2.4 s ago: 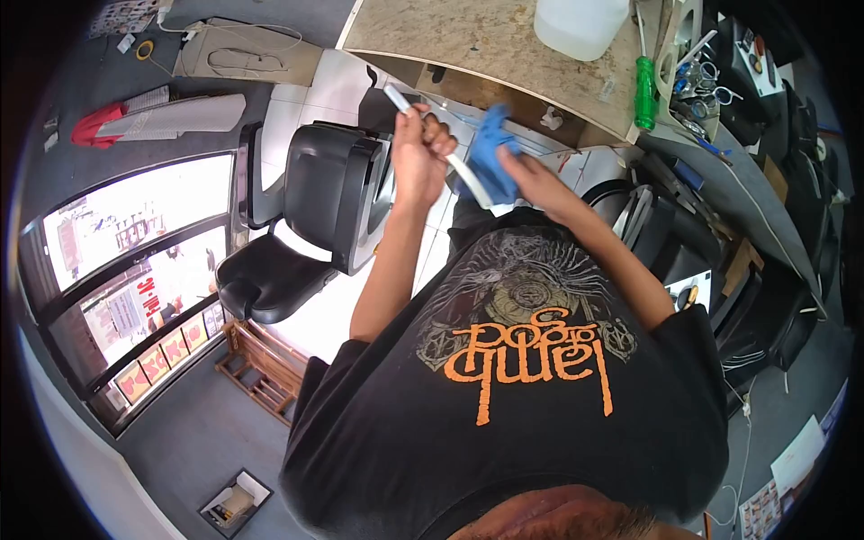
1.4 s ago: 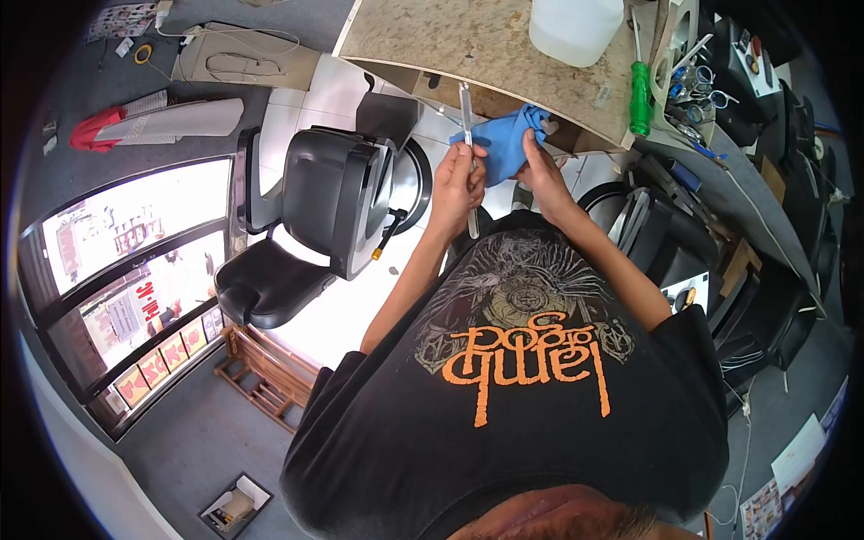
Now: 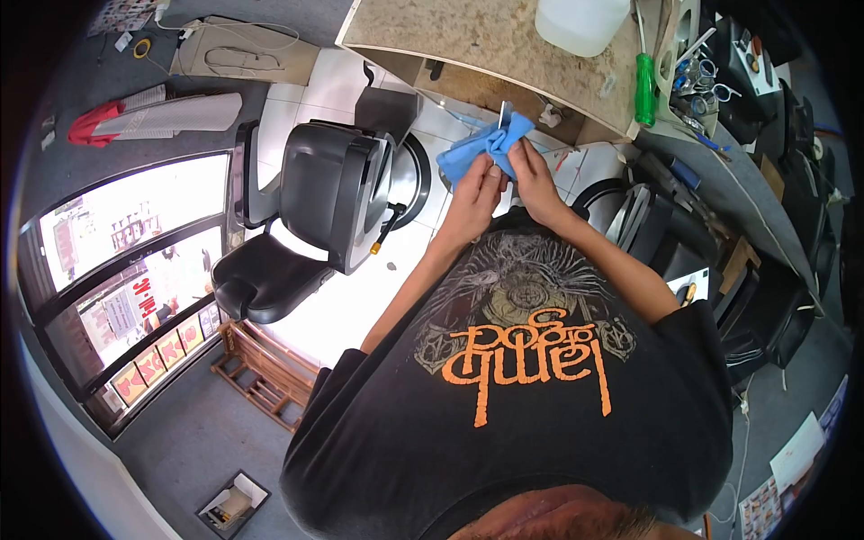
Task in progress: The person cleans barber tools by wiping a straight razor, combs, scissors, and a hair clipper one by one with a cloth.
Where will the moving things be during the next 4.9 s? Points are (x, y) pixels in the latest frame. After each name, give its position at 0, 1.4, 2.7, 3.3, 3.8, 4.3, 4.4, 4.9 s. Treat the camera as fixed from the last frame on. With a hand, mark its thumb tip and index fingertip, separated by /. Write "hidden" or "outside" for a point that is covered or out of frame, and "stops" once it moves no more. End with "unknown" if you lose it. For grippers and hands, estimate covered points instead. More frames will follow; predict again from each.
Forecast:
blue cloth: (481, 148) (499, 178) (480, 142) (506, 156) (510, 196) (499, 197) (494, 206) (467, 214)
white-handled straight razor: (499, 146) (470, 150) (472, 187) (437, 162) (470, 142) (498, 134) (488, 139) (460, 151)
left hand: (495, 170)/(505, 160) (468, 164)/(465, 153) (483, 158)/(489, 181) (421, 140)/(438, 143) (442, 137)/(453, 135) (481, 159)/(479, 145) (477, 165)/(472, 142) (451, 147)/(448, 130)
right hand: (513, 141)/(497, 134) (510, 169)/(506, 157) (489, 138)/(482, 143) (521, 151)/(513, 141) (509, 147)/(503, 157) (493, 153)/(494, 148) (483, 160)/(481, 151) (456, 175)/(460, 175)

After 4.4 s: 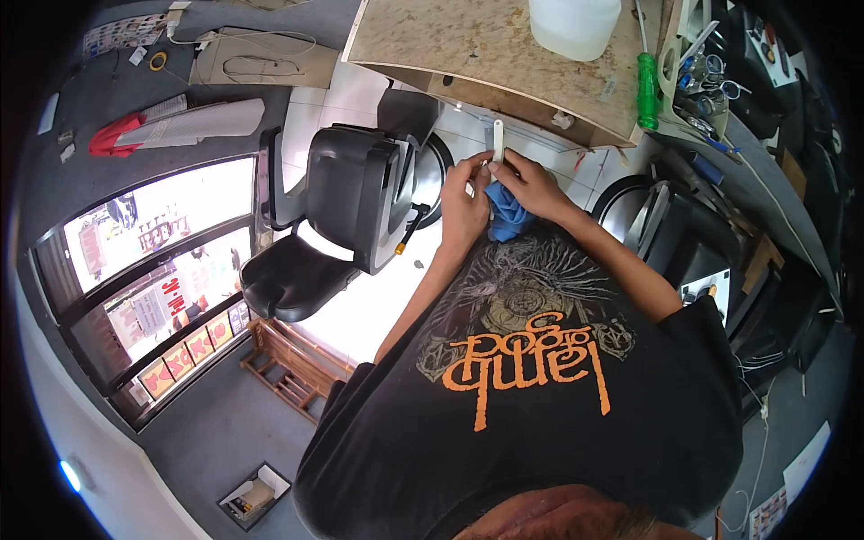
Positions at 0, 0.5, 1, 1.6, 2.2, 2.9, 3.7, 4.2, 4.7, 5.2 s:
blue cloth: (505, 212) (476, 221) (456, 239) (510, 222) (740, 213) (647, 289) (569, 257) (567, 246) (554, 240) (554, 242)
white-handled straight razor: (497, 146) (467, 161) (432, 166) (485, 146) (714, 130) hidden hidden hidden hidden hidden
small crumpled white tissue: (559, 120) (559, 120) (559, 120) (559, 120) (559, 120) (559, 120) (566, 120) (494, 173) hidden hidden
left hand: (487, 172)/(481, 149) (457, 157)/(455, 140) (424, 148)/(435, 145) (452, 138)/(463, 123) (470, 164)/(485, 161) (502, 148)/(503, 142) (556, 125)/(558, 118) (505, 172)/(500, 170) (479, 174)/(474, 174) (495, 163)/(489, 160)
right hand: (492, 167)/(491, 157) (465, 184)/(469, 183) (439, 206)/(447, 206) (520, 184)/(525, 178) (750, 154)/(760, 161) (699, 235)/(699, 202) (575, 224)/(580, 221) (570, 208)/(575, 204) (549, 201)/(557, 197) (550, 205)/(556, 201)

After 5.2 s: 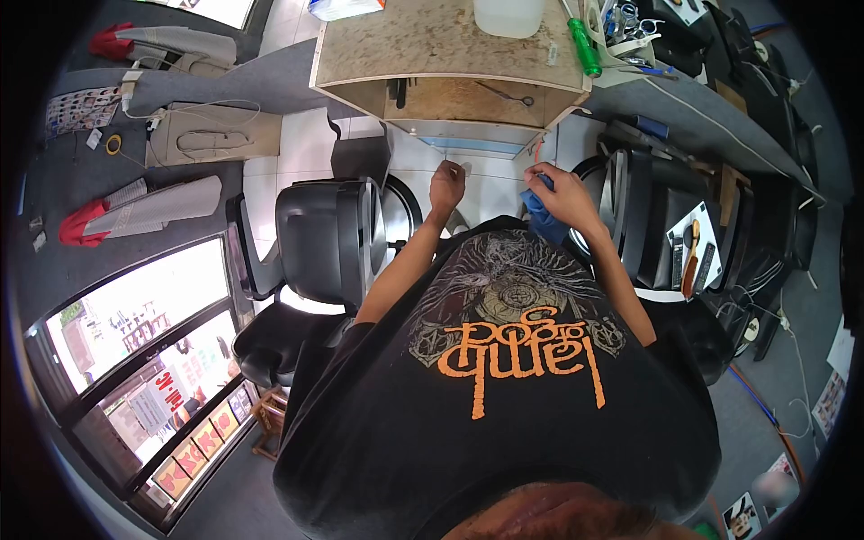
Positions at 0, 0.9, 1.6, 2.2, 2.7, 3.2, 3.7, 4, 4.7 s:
blue cloth: (544, 213) (548, 215) (546, 203) (511, 129) (477, 144) (488, 132) (507, 130) (494, 143) (486, 169)
thin black comb: (391, 90) hidden (401, 88) (457, 156) (476, 166) (472, 160) (471, 156) (467, 170) (465, 146)
left hand: (463, 170)/(456, 169) (405, 91)/(393, 88) (402, 95)/(395, 98) (455, 171)/(458, 174) (478, 180)/(481, 184) (473, 175)/(477, 190) (471, 172)/(474, 187) (458, 179)/(455, 185) (471, 163)/(477, 160)
right hand: (530, 179)/(533, 176) (541, 187)/(546, 185) (540, 168)/(545, 161) (522, 126)/(530, 113) (475, 142)/(475, 134) (492, 125)/(486, 133) (518, 111)/(509, 117) (485, 157)/(490, 115) (478, 159)/(488, 149)

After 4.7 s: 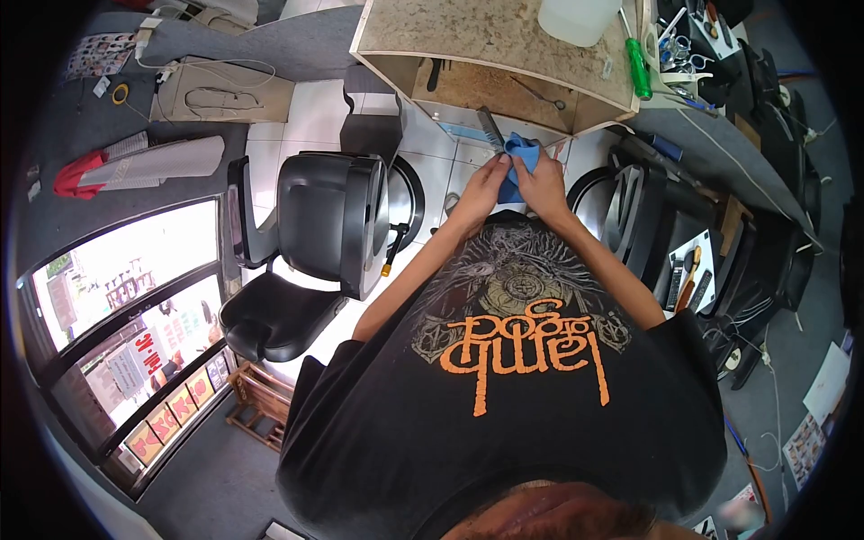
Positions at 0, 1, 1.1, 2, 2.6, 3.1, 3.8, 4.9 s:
blue cloth: (517, 167) (521, 140) (533, 137) (542, 151) (544, 135) (524, 140) (538, 141) (550, 140)
thin black comb: (498, 140) (513, 158) (516, 160) (502, 146) (499, 149) (508, 166) (517, 165) (497, 152)
left hand: (504, 159)/(507, 156) (509, 169)/(514, 187) (510, 173)/(514, 191) (500, 163)/(498, 169) (501, 166)/(500, 176) (507, 176)/(506, 185) (512, 176)/(515, 184) (493, 174)/(495, 183)
right hand: (512, 156)/(521, 148) (526, 130)/(520, 135) (549, 121)/(540, 124) (566, 147)/(537, 134) (552, 123)/(539, 119) (522, 131)/(521, 136) (548, 126)/(533, 124) (575, 124)/(546, 121)

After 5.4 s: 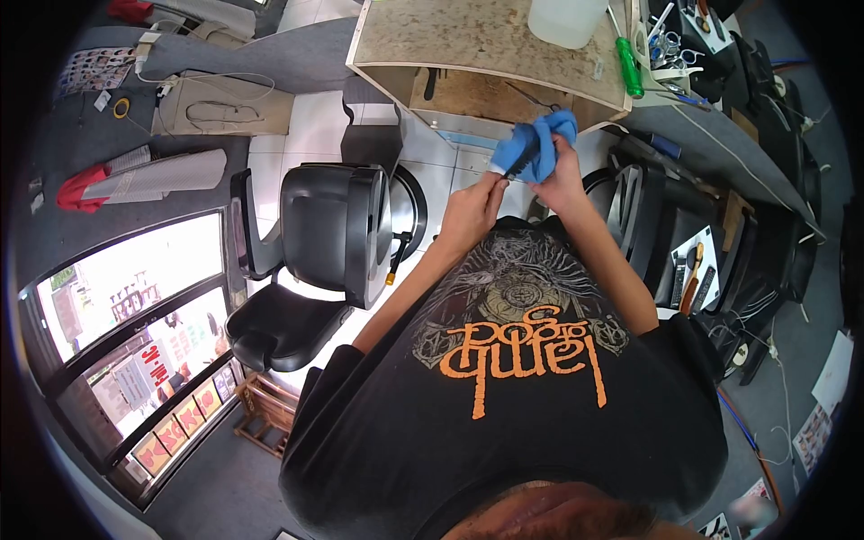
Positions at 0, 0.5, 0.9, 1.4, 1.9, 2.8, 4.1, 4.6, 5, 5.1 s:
blue cloth: (535, 146) (499, 154) (519, 145) (496, 193) (465, 209) (719, 106) (457, 100) (469, 172) (463, 217) (458, 225)
thin black comb: (516, 165) (496, 157) (480, 152) (435, 151) (434, 160) (681, 73) hidden hidden hidden hidden
wide black comb with handle: (431, 84) (431, 84) (431, 84) (431, 84) (431, 84) (431, 84) (433, 69) (443, 118) (442, 156) (429, 165)
left hand: (503, 185)/(498, 181) (492, 176)/(498, 184) (481, 168)/(489, 178) (445, 161)/(446, 163) (425, 170)/(430, 172) (384, 217)/(344, 213) (383, 225)/(343, 216) unknown
right hand: (549, 130)/(529, 124) (495, 154)/(486, 154) (527, 131)/(508, 147) (493, 198)/(483, 172) (461, 187)/(466, 186) (710, 67)/(718, 71) (425, 82)/(447, 70) (441, 151)/(450, 153) (438, 193)/(449, 195) (429, 203)/(437, 200)

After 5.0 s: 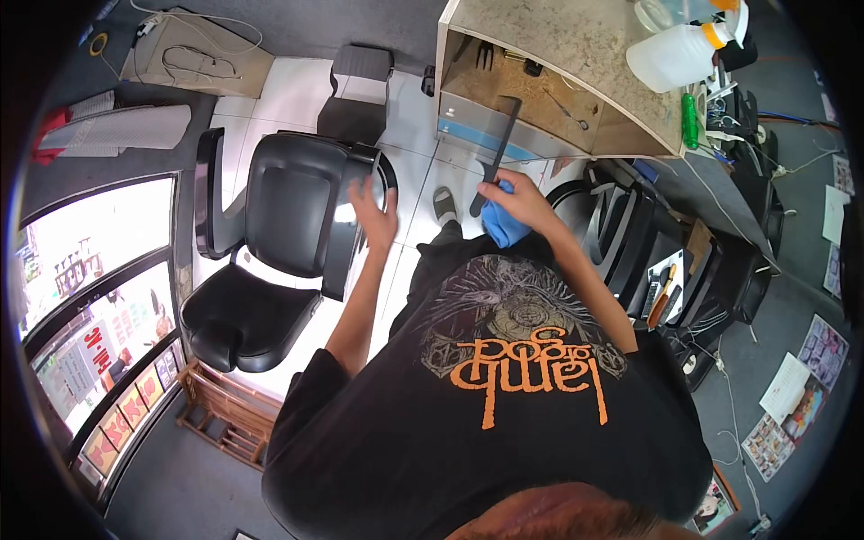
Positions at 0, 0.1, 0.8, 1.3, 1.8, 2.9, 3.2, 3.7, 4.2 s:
blue cloth: (502, 219) (496, 226) (529, 184) (538, 173) (516, 162) (495, 172) (478, 154) (493, 159) (520, 157)
wide black comb with handle: (495, 151) (479, 157) (470, 160) (499, 167) (486, 163) (507, 178) (489, 164) (505, 170) (515, 193)
left hand: (394, 194)/(371, 180) (448, 181)/(454, 175) (477, 179)/(492, 194) (493, 190)/(511, 219) (485, 189)/(505, 218) (509, 209)/(504, 235) (487, 179)/(496, 213) (502, 197)/(501, 228) (518, 203)/(508, 232)
right hand: (481, 189)/(487, 192) (470, 199)/(473, 195) (564, 157)/(527, 157) (581, 140)/(532, 126) (552, 143)/(507, 130) (520, 153)/(511, 159) (506, 168)/(507, 164) (500, 159)/(502, 175) (535, 149)/(516, 158)

